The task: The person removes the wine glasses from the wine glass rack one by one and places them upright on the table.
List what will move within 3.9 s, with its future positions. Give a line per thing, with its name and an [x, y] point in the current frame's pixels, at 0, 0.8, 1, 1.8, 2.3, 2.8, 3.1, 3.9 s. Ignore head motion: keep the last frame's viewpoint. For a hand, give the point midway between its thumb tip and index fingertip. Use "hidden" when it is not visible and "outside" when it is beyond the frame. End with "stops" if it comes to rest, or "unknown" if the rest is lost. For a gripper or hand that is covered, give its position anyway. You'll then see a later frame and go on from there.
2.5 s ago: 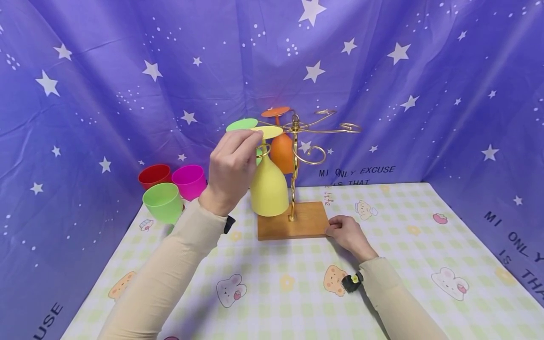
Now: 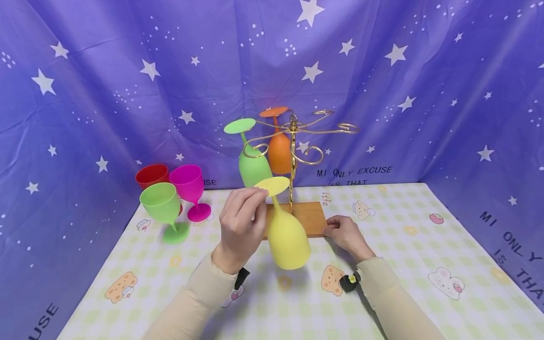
yellow plastic wine glass: [285, 230] [287, 238] [289, 237] [283, 230] [279, 222] [274, 217] [281, 210] [295, 206]
left hand: [270, 195] [263, 203] [261, 202] [249, 199] [242, 198] [236, 196] [242, 198] [255, 203]
right hand: [333, 228] [333, 223] [333, 219] [336, 216] [325, 220] [314, 226] [316, 220] [331, 209]

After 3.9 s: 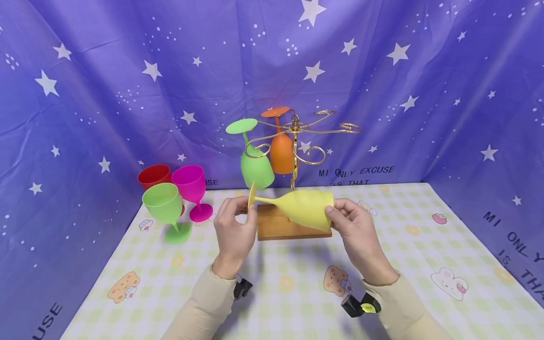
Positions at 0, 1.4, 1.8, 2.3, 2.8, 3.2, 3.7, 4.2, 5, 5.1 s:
yellow plastic wine glass: [297, 206] [316, 204] [318, 204] [320, 204] [322, 204] [322, 205] [328, 206] [335, 204] [344, 191] [347, 185]
left hand: [257, 204] [265, 214] [266, 220] [265, 225] [265, 228] stops
right hand: [333, 209] [353, 200] [355, 200] [356, 199] [355, 199] [356, 199] [359, 198] [357, 199] [358, 184] [358, 181]

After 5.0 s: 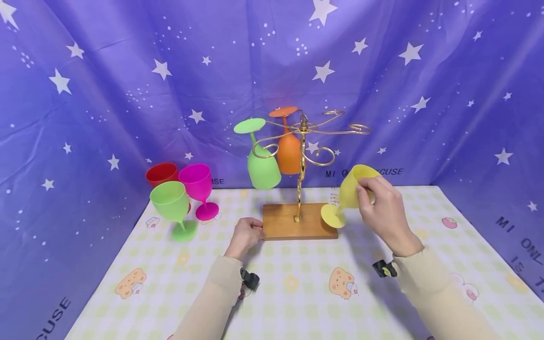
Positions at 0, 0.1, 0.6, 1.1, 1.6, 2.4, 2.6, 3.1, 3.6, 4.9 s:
yellow plastic wine glass: [352, 193] [355, 187] [357, 177] [364, 177] [360, 177] stops
right hand: [367, 186] [367, 183] [365, 171] [370, 170] [366, 169] [363, 169] [362, 168] [360, 170] [362, 169] [356, 183]

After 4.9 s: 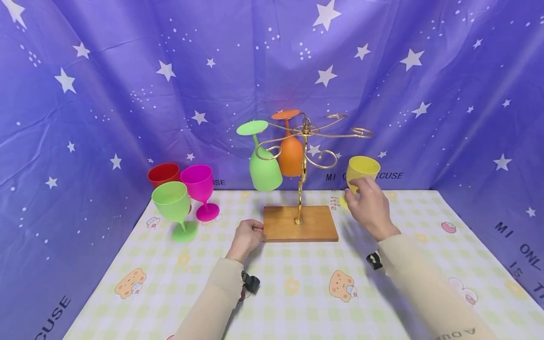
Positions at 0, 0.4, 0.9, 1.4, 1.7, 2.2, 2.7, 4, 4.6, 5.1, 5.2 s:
left hand: [271, 234] [271, 234] [270, 234] [271, 234] [272, 234] [272, 230] [270, 225] [261, 189] [251, 169] [244, 153] [243, 150]
right hand: [357, 187] [360, 191] [351, 204] [349, 212] [347, 215] [344, 221] [340, 226] stops

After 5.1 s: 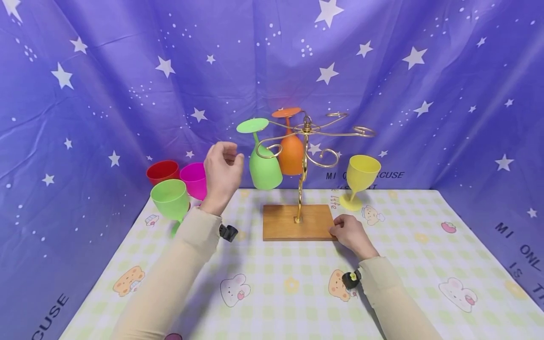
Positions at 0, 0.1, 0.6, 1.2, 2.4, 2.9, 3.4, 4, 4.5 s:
left hand: [244, 151] [243, 148] [248, 137] [253, 131] [257, 124] [259, 120] [262, 119] stops

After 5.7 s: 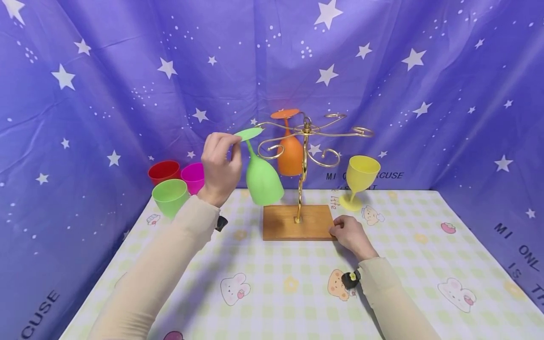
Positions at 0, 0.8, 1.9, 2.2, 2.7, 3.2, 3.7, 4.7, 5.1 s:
green plastic wine glass: [262, 173] [258, 189] [277, 217] [279, 219] [281, 220] [283, 219] [281, 217] [289, 210] [296, 208]
left hand: [243, 138] [237, 156] [246, 189] [248, 194] [248, 199] [249, 201] [248, 202] [254, 207] [260, 210]
right hand: [340, 229] [340, 228] [340, 228] [341, 228] [339, 224] [331, 217] [317, 223] [320, 215] [327, 211]

